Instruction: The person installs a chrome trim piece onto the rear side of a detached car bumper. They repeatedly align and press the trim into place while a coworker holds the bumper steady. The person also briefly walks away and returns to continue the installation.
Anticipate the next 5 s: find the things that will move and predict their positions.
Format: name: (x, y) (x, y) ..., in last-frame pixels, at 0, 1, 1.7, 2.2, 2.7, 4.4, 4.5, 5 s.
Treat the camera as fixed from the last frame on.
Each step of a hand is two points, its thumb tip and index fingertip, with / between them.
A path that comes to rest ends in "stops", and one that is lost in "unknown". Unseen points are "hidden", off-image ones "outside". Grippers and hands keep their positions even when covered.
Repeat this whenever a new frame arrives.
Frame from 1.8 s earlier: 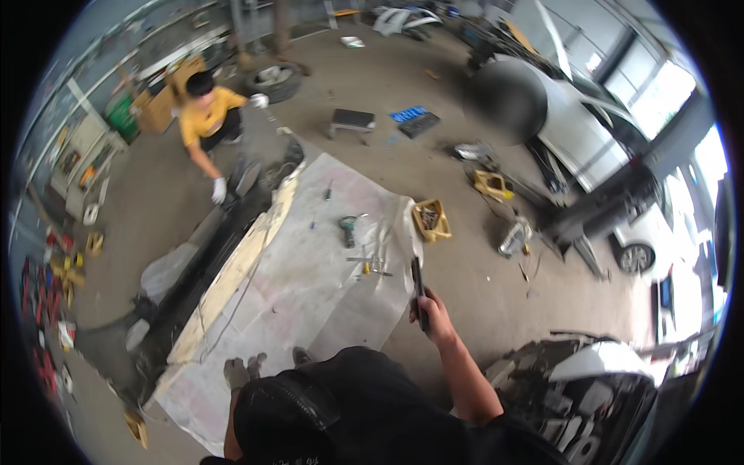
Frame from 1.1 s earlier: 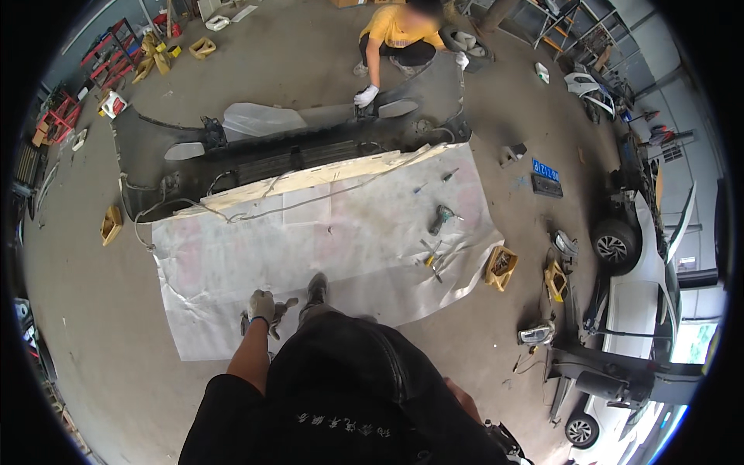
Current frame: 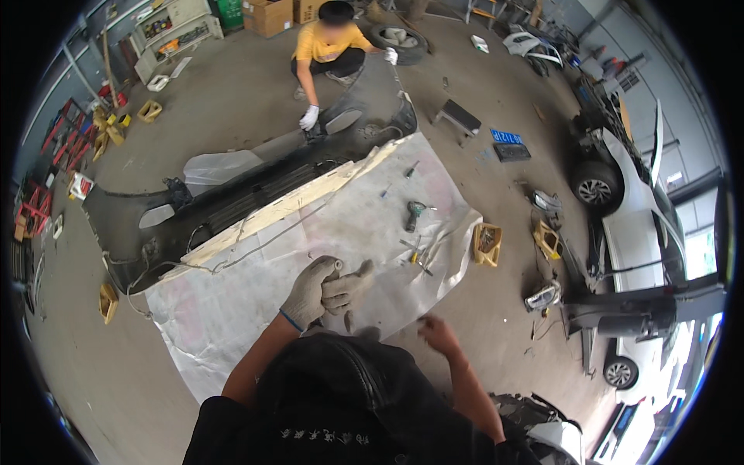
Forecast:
dusty car bumper with grille and chrome trim: (253, 200) (253, 200) (253, 200) (253, 200) (253, 200) (253, 200) (253, 200) (299, 187)
left hand: (331, 263)/(336, 266) (347, 280)/(354, 290) (334, 257)/(342, 264) (338, 198)/(340, 199) (378, 179)/(373, 179) (326, 160)/(326, 160) (300, 173)/(299, 169) (308, 173)/(307, 171)
right hand: (420, 329)/(419, 318) (364, 290)/(360, 282) (358, 260)/(362, 260) (343, 223)/(332, 216) (353, 208)/(344, 211) (357, 151)/(361, 148) (365, 140)/(368, 139) (381, 136)/(383, 138)

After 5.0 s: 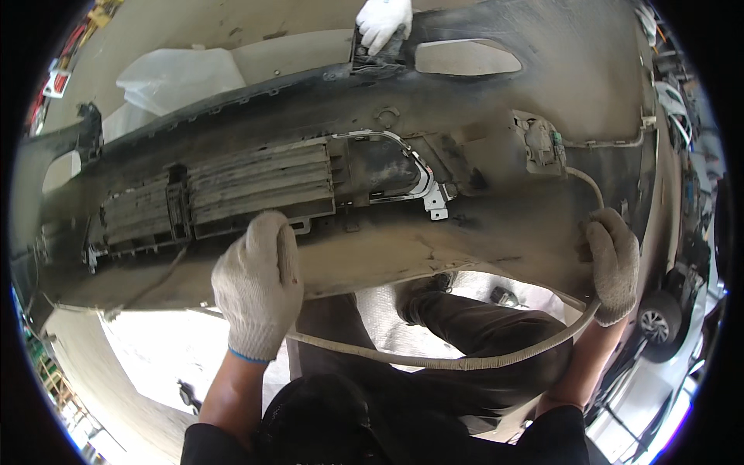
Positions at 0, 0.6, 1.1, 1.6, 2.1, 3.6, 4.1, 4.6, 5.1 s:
dusty car bumper with grille and chrome trim: (285, 188) (285, 196) (307, 232) (308, 249) (310, 254) (299, 227) (301, 219) (292, 218) (302, 225)
left hand: (284, 233)/(281, 221) (313, 149)/(309, 145) (327, 163)/(325, 156) (329, 167)/(329, 153) (327, 168)/(327, 158) (329, 160)/(328, 151) stops
right hand: (593, 224)/(585, 227) (572, 239)/(565, 237) (395, 129)/(400, 132) (374, 150)/(378, 155) (373, 147)/(375, 149) (369, 113)/(366, 115) (418, 121)/(408, 123) (417, 135)/(423, 136) (372, 133)/(377, 133)

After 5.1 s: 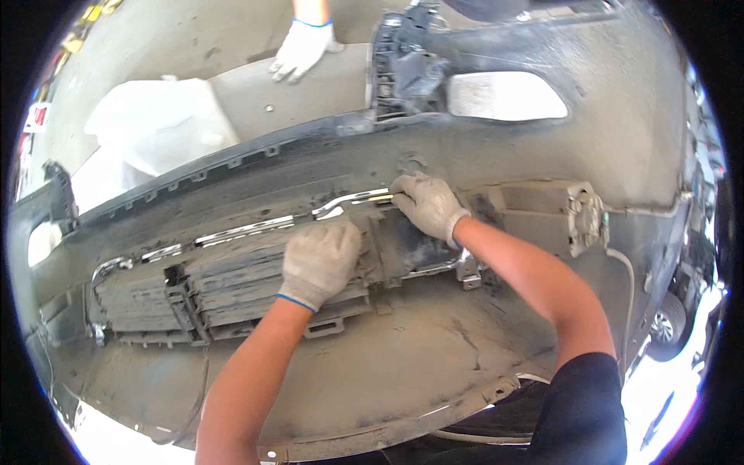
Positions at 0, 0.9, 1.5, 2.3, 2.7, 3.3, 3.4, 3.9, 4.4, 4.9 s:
dusty car bumper with grille and chrome trim: (312, 270) (281, 277) (282, 283) (284, 283) (286, 282) (284, 285) (282, 285) (285, 284) (290, 289) (297, 284)
left hand: (350, 246)/(348, 237) (258, 240)/(251, 233) (254, 231)/(250, 225) (255, 231)/(249, 230) (255, 236)/(249, 234) (255, 233)/(250, 228) (254, 233)/(250, 227) (257, 233)/(250, 231) (265, 232)/(257, 237) (293, 225)/(288, 223)
right hand: (397, 196)/(401, 192) (310, 194)/(312, 188) (307, 205)/(311, 196) (321, 202)/(326, 197) (325, 201)/(323, 198) (312, 205)/(314, 203) (312, 203)/(316, 201) (315, 205)/(321, 200) (310, 209)/(317, 205) (313, 201)/(322, 201)

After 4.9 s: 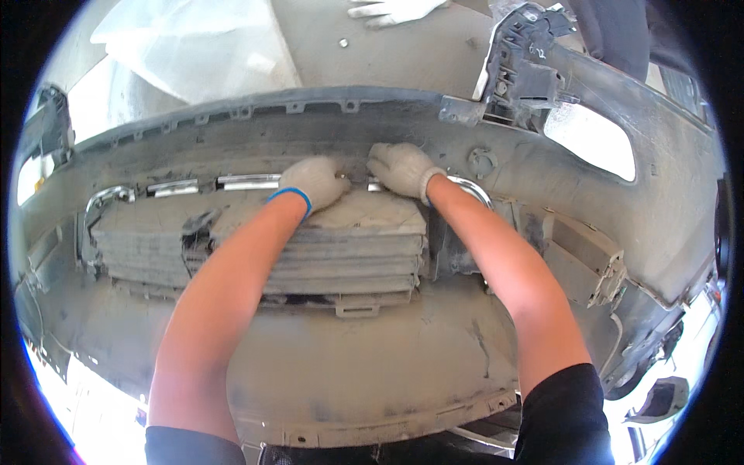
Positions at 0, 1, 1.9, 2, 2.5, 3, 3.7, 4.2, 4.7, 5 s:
left hand: (342, 181)/(333, 175) (336, 178)/(335, 180) (339, 173)/(335, 168) (338, 171)/(337, 166) (338, 171)/(338, 167) (340, 169)/(339, 168) (335, 122)/(361, 143) (354, 134)/(379, 141) (334, 135)/(346, 136) (341, 181)/(334, 174)
right hand: (370, 159)/(377, 159) (365, 176)/(374, 170) (372, 165)/(370, 163) (374, 169)/(376, 162) (369, 169)/(372, 161) (370, 167)/(370, 158) (374, 136)/(365, 146) (349, 170)/(364, 149) (365, 134)/(375, 135) (370, 165)/(380, 161)

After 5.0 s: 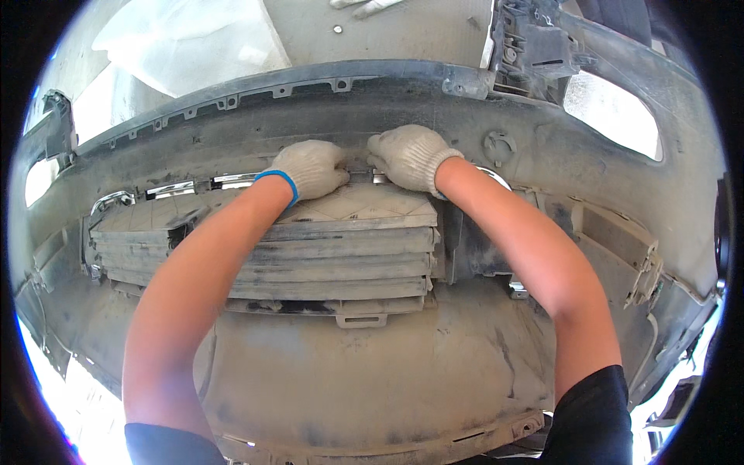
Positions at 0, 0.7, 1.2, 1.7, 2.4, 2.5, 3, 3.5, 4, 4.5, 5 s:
right hand: (373, 158)/(385, 154) (368, 162)/(368, 160) (361, 160)/(367, 158) (373, 160)/(364, 155) (370, 167)/(366, 159) (368, 167)/(366, 160) (355, 162)/(364, 157) stops

